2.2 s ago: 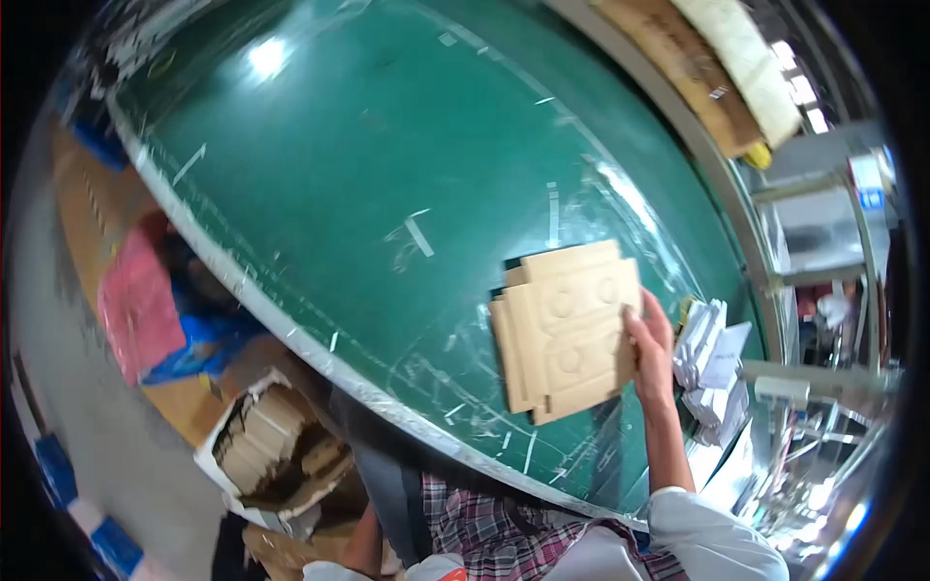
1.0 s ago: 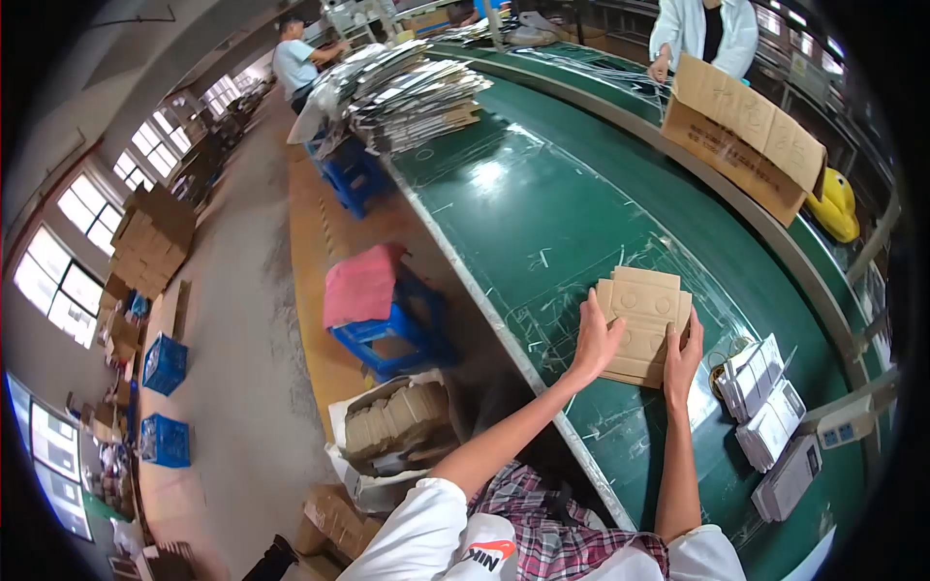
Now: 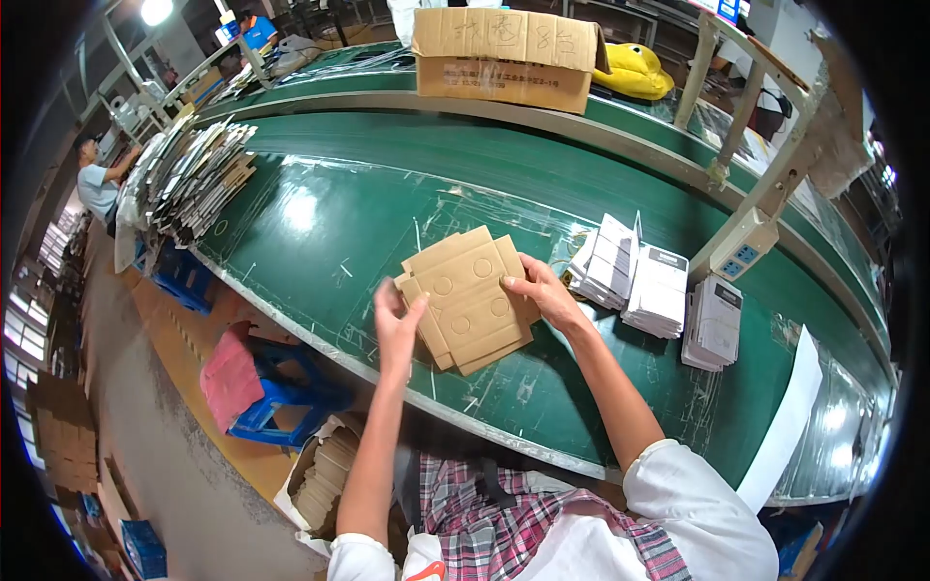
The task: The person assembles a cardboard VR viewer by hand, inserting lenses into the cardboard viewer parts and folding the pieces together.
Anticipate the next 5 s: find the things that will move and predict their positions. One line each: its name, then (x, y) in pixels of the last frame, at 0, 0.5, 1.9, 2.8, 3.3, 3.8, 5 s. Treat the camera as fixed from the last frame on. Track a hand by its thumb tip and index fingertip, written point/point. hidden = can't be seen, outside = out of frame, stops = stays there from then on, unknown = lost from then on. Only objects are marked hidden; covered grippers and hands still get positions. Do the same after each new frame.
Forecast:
die-cut cardboard insert with four circles: (468, 298) (482, 308) hidden (512, 320) (514, 314) (471, 311) (581, 355)
flat brown cardboard blank: hidden hidden hidden (441, 276) (458, 289) hidden (458, 287)
left hand: (424, 295)/(393, 276) (459, 286)/(445, 257) unknown

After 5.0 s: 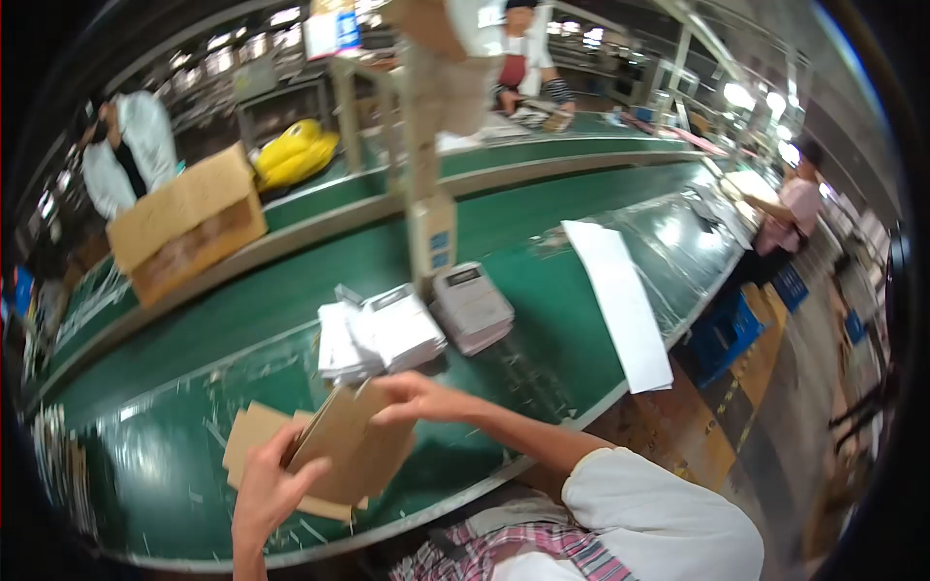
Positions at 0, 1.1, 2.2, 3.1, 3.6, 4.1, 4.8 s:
die-cut cardboard insert with four circles: (353, 443) (423, 465) (425, 461) (390, 450) (415, 463) (378, 436) (370, 446)
left hand: (324, 466)/(317, 435) (389, 448)/(381, 431) (399, 445)/(401, 440) (393, 473)/(381, 462) (364, 461)/(367, 448) (357, 449)/(351, 440) (347, 464)/(340, 448)
right hand: (377, 422)/(357, 406) (427, 428)/(412, 406) (412, 420)/(415, 411) (413, 414)/(408, 406) (406, 420)/(401, 407) (409, 407)/(403, 400) (400, 389)/(388, 411)

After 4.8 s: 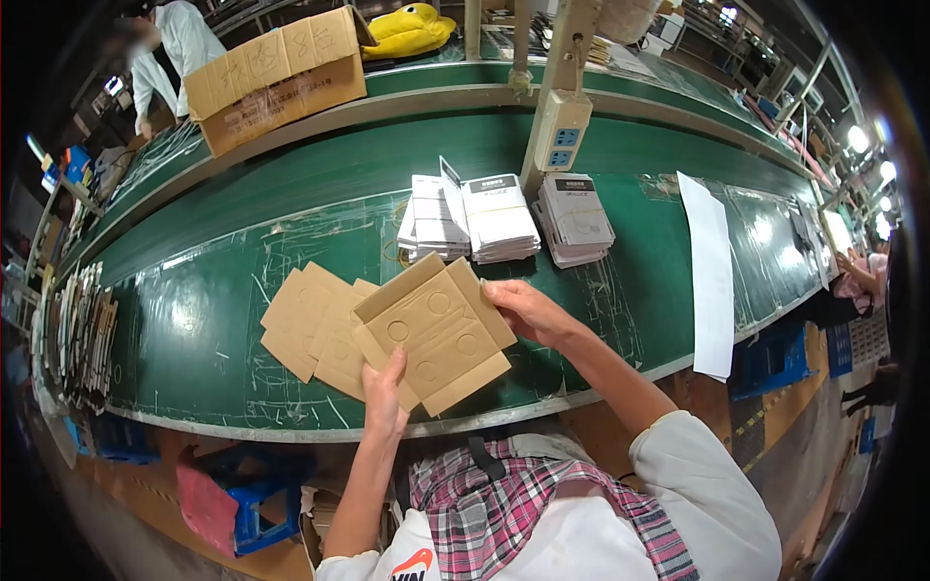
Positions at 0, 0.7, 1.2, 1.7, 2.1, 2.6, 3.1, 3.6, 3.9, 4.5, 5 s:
die-cut cardboard insert with four circles: (433, 333) (473, 370) (473, 371) (473, 375) (448, 336) (457, 335) (457, 329) (382, 243) (346, 221) (332, 207) (329, 203)
left hand: (402, 347)/(398, 328) (455, 400)/(472, 381) (456, 408)/(482, 385) (454, 406)/(474, 383) (406, 369)/(392, 343) (427, 360)/(417, 328) (431, 336)/(427, 321) (352, 242)/(352, 234) (323, 219)/(321, 216) (330, 236)/(326, 228) (310, 216)/(312, 213)
right hand: (487, 279)/(465, 300) (488, 302)/(466, 279) (489, 313)/(465, 303) (494, 300)/(474, 305) (535, 277)/(475, 299) (497, 308)/(476, 302) (489, 300)/(479, 292) (406, 219)/(399, 207) (356, 194)/(354, 177) (342, 183)/(343, 170) (350, 182)/(351, 181)

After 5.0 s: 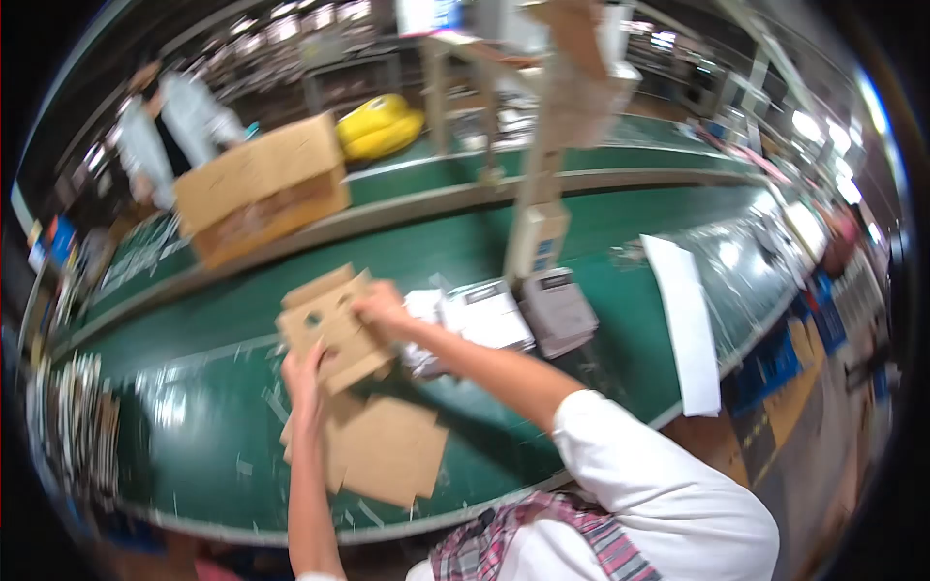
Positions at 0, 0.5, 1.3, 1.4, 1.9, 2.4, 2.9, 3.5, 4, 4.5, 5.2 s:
die-cut cardboard insert with four circles: (336, 328) (320, 335) (318, 342) (310, 343) (329, 341) (337, 367) (338, 374) (338, 380) (340, 376) (344, 380) (368, 468)
left hand: (320, 343)/(321, 338) (307, 349)/(305, 343) (303, 356)/(300, 350) (296, 357)/(294, 351) (263, 363)/(276, 353) (310, 375)/(312, 356) (308, 380)/(313, 363) (308, 393)/(314, 374) (315, 379)/(318, 364) (326, 387)/(326, 381) (349, 489)/(353, 478)
right hand: (352, 307)/(351, 303) (344, 320)/(344, 312) (343, 342)/(346, 319) (339, 337)/(335, 319) (348, 320)/(343, 315) (349, 339)/(343, 334) (349, 358)/(342, 347) (348, 366)/(339, 355) (345, 365)/(331, 355) (345, 341)/(331, 303) (386, 461)/(343, 409)

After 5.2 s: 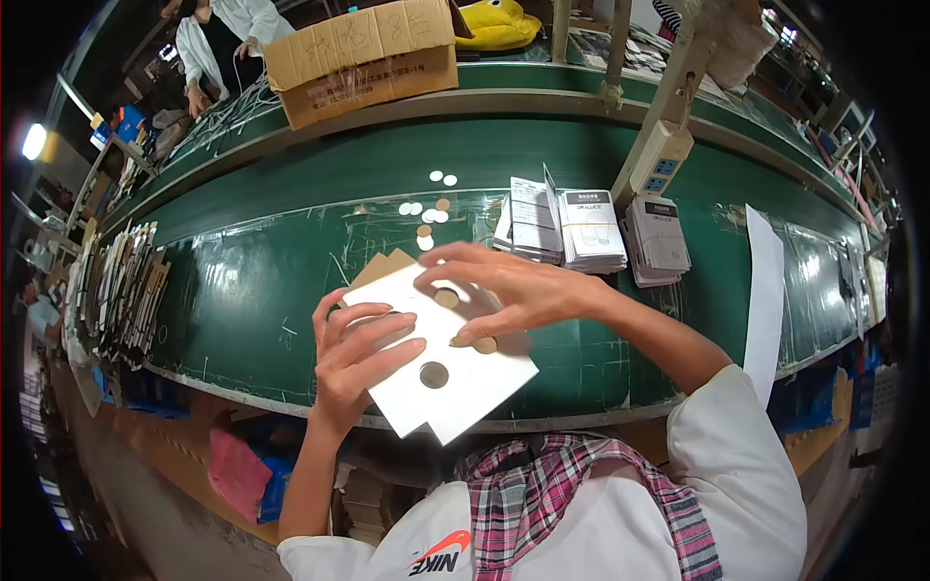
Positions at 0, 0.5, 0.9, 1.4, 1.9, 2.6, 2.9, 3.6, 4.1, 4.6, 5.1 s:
die-cut cardboard insert with four circles: (439, 340) (466, 321) (450, 299) (448, 300) (454, 306) (456, 321) (445, 312) (454, 310) (443, 308) (447, 302) (467, 302)
left hand: (408, 360)/(419, 347) (371, 322)/(356, 284) (428, 317)/(419, 294) (446, 324)/(429, 298) (450, 331)/(436, 307) (448, 340)/(428, 319) (434, 333)/(419, 312) (410, 317)/(407, 304) (407, 318)/(398, 299) (426, 320)/(413, 299) (441, 317)/(430, 300)
right hand: (461, 336)/(428, 267) (493, 303)/(485, 253) (478, 293)/(488, 233) (467, 296)/(462, 265) (470, 300)/(470, 284) (468, 310)/(469, 289) (470, 301)/(465, 266) (462, 273)/(476, 263) (457, 267)/(469, 252) (469, 284)/(463, 258) (477, 288)/(481, 264)

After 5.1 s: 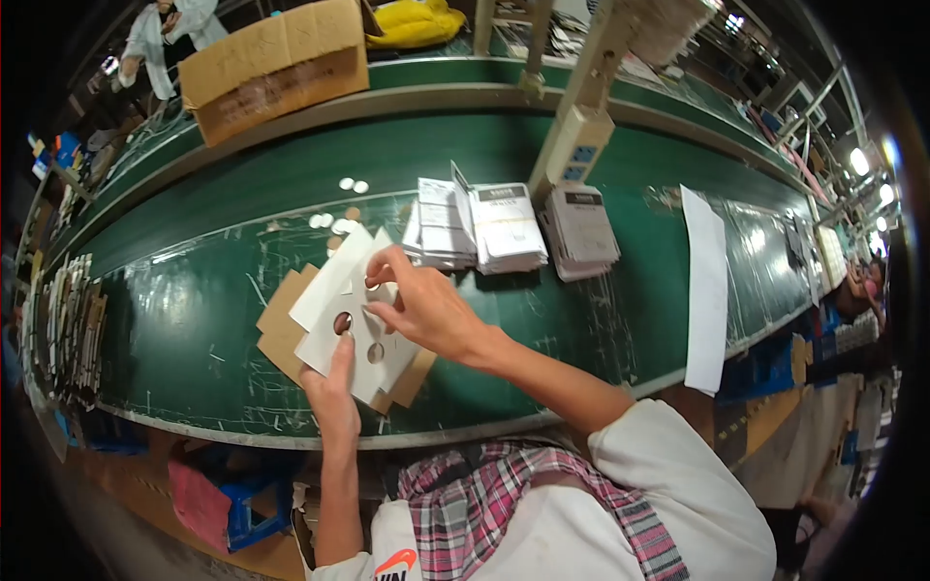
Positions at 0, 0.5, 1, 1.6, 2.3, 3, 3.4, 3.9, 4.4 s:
die-cut cardboard insert with four circles: (368, 320) (375, 332) (370, 332) (366, 336) (403, 368) (467, 360) (468, 369) stops
white-faced cardboard insert with four holes: hidden hidden hidden hidden (360, 305) (371, 329) stops
left hand: (343, 338)/(333, 320) (352, 345)/(341, 324) (349, 344)/(339, 325) (351, 356)/(344, 333) (392, 346)/(384, 320) (484, 370)/(480, 354) (467, 377)/(462, 360) (458, 385)/(457, 370) (465, 391)/(466, 385)
right hand: (376, 305)/(378, 279) (380, 314)/(390, 294) (375, 315)/(378, 295) (371, 315)/(375, 301) (423, 342)/(415, 327) (504, 366)/(502, 356) (503, 362)/(500, 357) (494, 372)/(495, 361) (500, 384)/(498, 377)

